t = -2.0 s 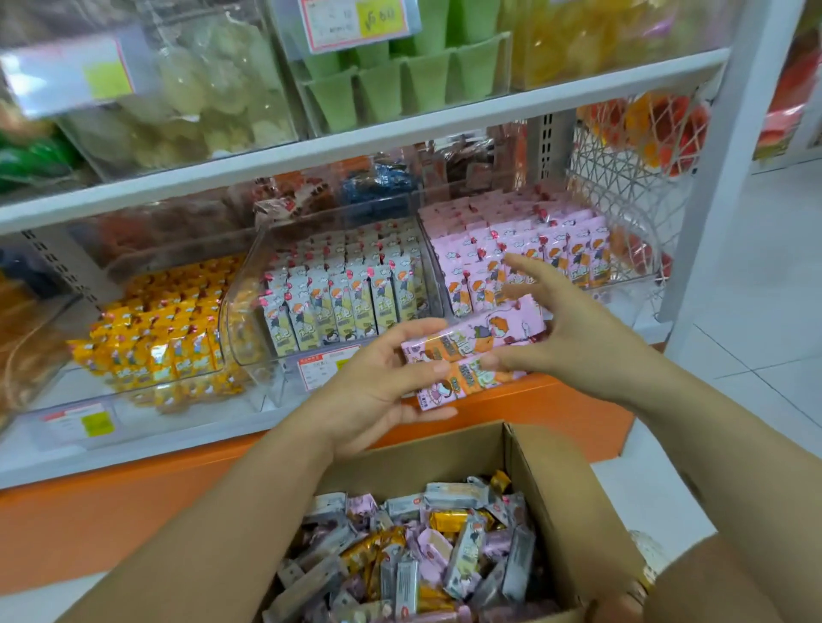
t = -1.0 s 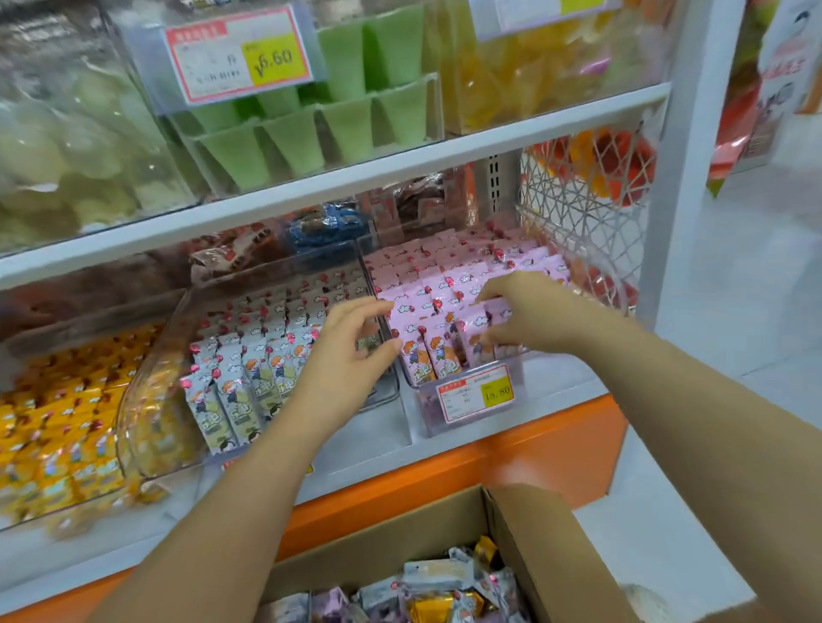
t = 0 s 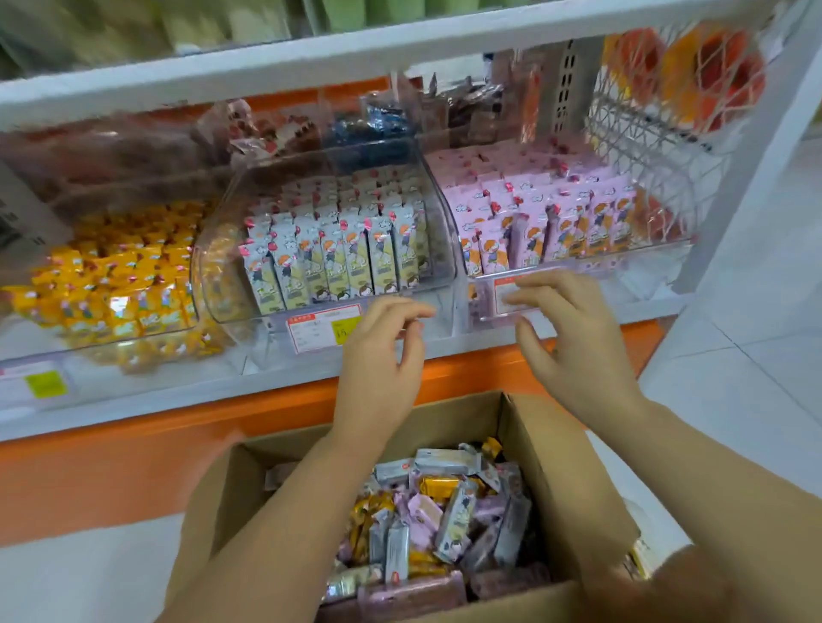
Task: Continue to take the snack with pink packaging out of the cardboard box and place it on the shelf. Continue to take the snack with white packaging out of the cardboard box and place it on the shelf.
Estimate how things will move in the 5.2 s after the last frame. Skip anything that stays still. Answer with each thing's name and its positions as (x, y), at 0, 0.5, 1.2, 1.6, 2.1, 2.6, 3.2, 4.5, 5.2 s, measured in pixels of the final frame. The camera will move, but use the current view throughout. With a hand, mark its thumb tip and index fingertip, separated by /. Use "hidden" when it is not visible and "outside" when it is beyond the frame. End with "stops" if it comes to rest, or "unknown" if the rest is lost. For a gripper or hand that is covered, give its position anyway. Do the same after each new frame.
white snack pack: hidden hidden (323, 487) (342, 466) (351, 409) (292, 322) (306, 287) (264, 280) (264, 280)
white snack pack: (446, 460) (432, 459) (440, 465) (412, 457) (430, 405) (383, 242) (314, 272) (288, 278) (288, 278)
left hand: (415, 320)/(434, 309) (327, 468)/(337, 451) (320, 489)/(315, 457) (349, 456)/(346, 443) (354, 399)/(362, 352) (265, 315)/(253, 315) (294, 306)/(291, 257) (212, 275)/(220, 245) (253, 376)/(274, 358)
right hand: (520, 312)/(511, 297) (438, 479)/(428, 451) (439, 481)/(439, 442) (401, 466)/(400, 416) (425, 407)/(402, 346) (373, 253)/(412, 231) (281, 296)/(306, 202) (321, 270)/(319, 225) (331, 327)/(324, 310)

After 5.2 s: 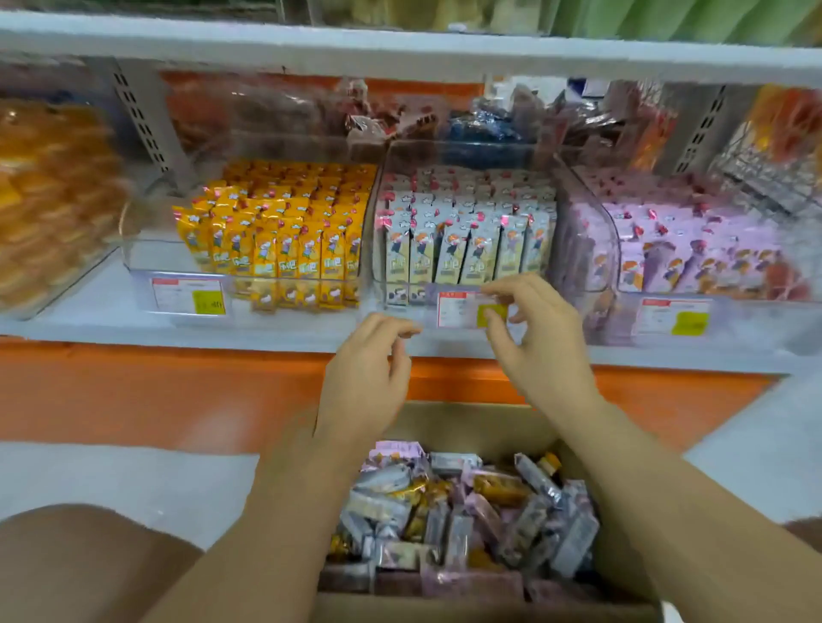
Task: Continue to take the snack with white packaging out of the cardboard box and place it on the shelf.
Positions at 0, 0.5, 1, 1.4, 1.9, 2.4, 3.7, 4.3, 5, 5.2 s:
white snack pack: (376, 507) (376, 507) (394, 495) (434, 421) (466, 302) (555, 251) (513, 259) (503, 265) stops
white snack pack: (459, 540) (459, 540) (456, 528) (485, 421) (588, 276) (605, 255) (587, 203) (569, 214) (553, 241) (550, 243)
left hand: (399, 337)/(417, 324) (377, 493)/(381, 469) (382, 493)/(393, 478) (428, 385)/(435, 399) (429, 318)/(433, 296) (497, 269)/(497, 261) (513, 274)/(526, 228) (552, 243)/(546, 199) (528, 245)/(547, 205) (547, 235)/(555, 190)
right hand: (488, 308)/(481, 290) (450, 507)/(454, 482) (442, 494)/(452, 461) (468, 380)/(489, 386) (626, 269)/(611, 261) (555, 273)/(591, 264) (580, 206)/(627, 111) (577, 200)/(575, 156) (574, 201)/(559, 173) (568, 211)/(548, 179)

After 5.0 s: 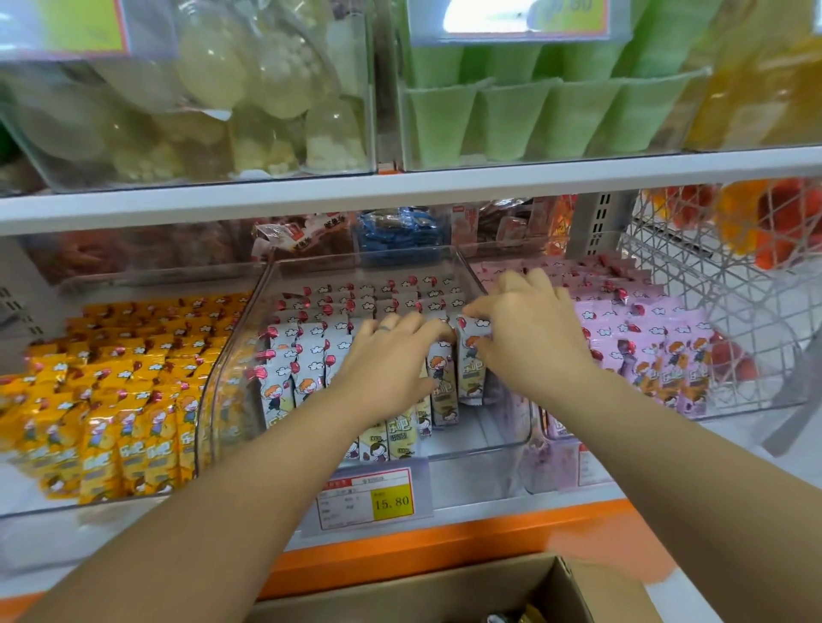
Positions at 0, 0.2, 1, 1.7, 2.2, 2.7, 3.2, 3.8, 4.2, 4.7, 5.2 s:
white snack pack: outside outside outside outside outside outside outside outside (472, 398) (455, 403) (479, 397)
white snack pack: outside outside outside outside outside outside outside outside (514, 395) (485, 417) hidden
white snack pack: outside outside outside outside outside outside outside outside (415, 409) (423, 406) (441, 391)
left hand: (441, 372)/(454, 324) (458, 362)/(458, 309) (450, 402)/(461, 360) outside outside outside outside outside/(374, 560) (441, 391)/(433, 332) (444, 401)/(425, 353) (454, 377)/(435, 330)
right hand: (479, 322)/(457, 291) (474, 334)/(447, 299) (501, 453)/(489, 418) outside outside outside outside outside/(428, 586) (475, 405)/(465, 343) (451, 398)/(443, 348) (480, 383)/(471, 344)

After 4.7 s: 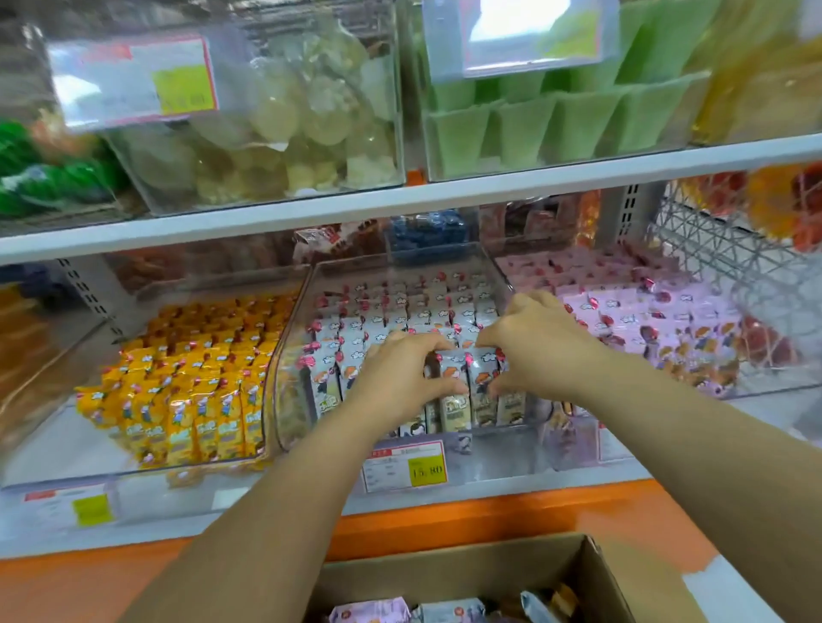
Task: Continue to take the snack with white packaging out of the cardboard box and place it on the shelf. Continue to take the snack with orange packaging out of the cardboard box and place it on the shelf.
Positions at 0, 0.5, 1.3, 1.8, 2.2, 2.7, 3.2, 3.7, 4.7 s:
white snack pack: (483, 387) (504, 380) (478, 398) stops
white snack pack: (511, 399) hidden hidden (495, 404) stops
white snack pack: (453, 389) (469, 374) (464, 366) (451, 368) (451, 377) (449, 384) stops
left hand: (473, 385)/(454, 342) (480, 361)/(463, 320) (443, 397)/(436, 336) (428, 401)/(421, 357) (430, 400)/(422, 353) (433, 393)/(423, 326) (375, 531)/(390, 515) outside outside
right hand: (479, 381)/(470, 337) (505, 367)/(496, 331) (463, 356)/(444, 308) (451, 351)/(436, 317) (454, 346)/(448, 320) (461, 363)/(431, 327) (490, 535)/(470, 512) outside/(472, 612) outside/(425, 601)

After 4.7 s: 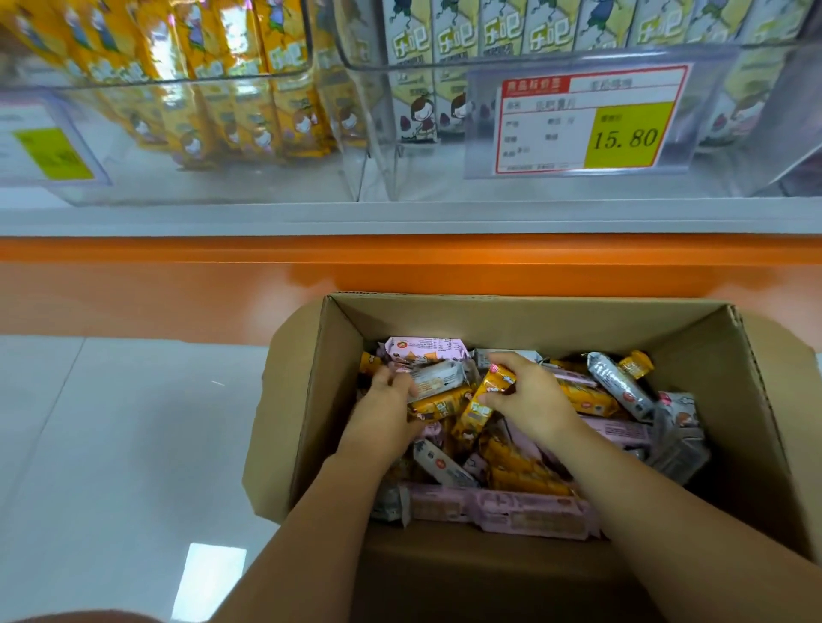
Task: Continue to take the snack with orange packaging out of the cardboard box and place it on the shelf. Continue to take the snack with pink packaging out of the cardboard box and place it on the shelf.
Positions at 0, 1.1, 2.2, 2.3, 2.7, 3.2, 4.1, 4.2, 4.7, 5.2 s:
orange snack pack: (438, 405) (410, 331) outside outside outside stops
orange snack pack: (482, 405) (466, 399) outside (44, 43) (53, 48) stops
pink snack pack: hidden hidden hidden hidden hidden hidden (423, 378) (420, 377) (421, 373) (466, 384)
pink snack pack: (553, 440) (553, 440) (553, 440) (553, 440) (553, 440) (553, 440) (553, 440) (548, 437) (545, 430) (570, 414)
left hand: (422, 416)/(416, 389) (439, 329)/(444, 268) outside outside outside (148, 193)/(178, 166) (416, 377)/(408, 347) (418, 372)/(399, 341) (426, 376)/(418, 352) (456, 391)/(483, 356)
right hand: (477, 389)/(486, 346) (442, 389)/(447, 336) outside outside outside (208, 220)/(194, 206) (534, 412)/(541, 369) (529, 410)/(532, 363) (538, 410)/(529, 397) (571, 370)/(537, 339)

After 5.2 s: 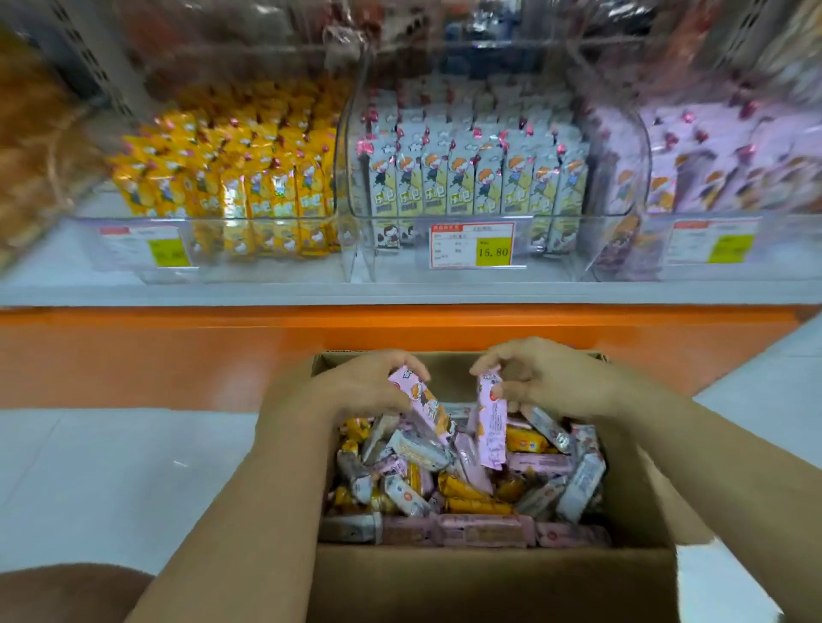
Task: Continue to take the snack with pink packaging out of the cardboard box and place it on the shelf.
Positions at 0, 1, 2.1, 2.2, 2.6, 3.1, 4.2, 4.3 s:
pink snack pack: (423, 403) (820, 146) (654, 198) (651, 202) (650, 200) (644, 211) (655, 206) (654, 210)
pink snack pack: (491, 417) outside outside outside outside (805, 186) stops
left hand: (416, 409)/(434, 383) outside (683, 196)/(682, 154) (674, 207)/(674, 162) (669, 197)/(685, 145) (664, 202)/(742, 111) (703, 180)/(727, 139) (703, 179)/(728, 138)
right hand: (490, 388)/(468, 370) (817, 160)/outside outside outside (803, 173)/(810, 138) (766, 171)/(760, 143) (778, 191)/(765, 152) (785, 190)/(780, 139)

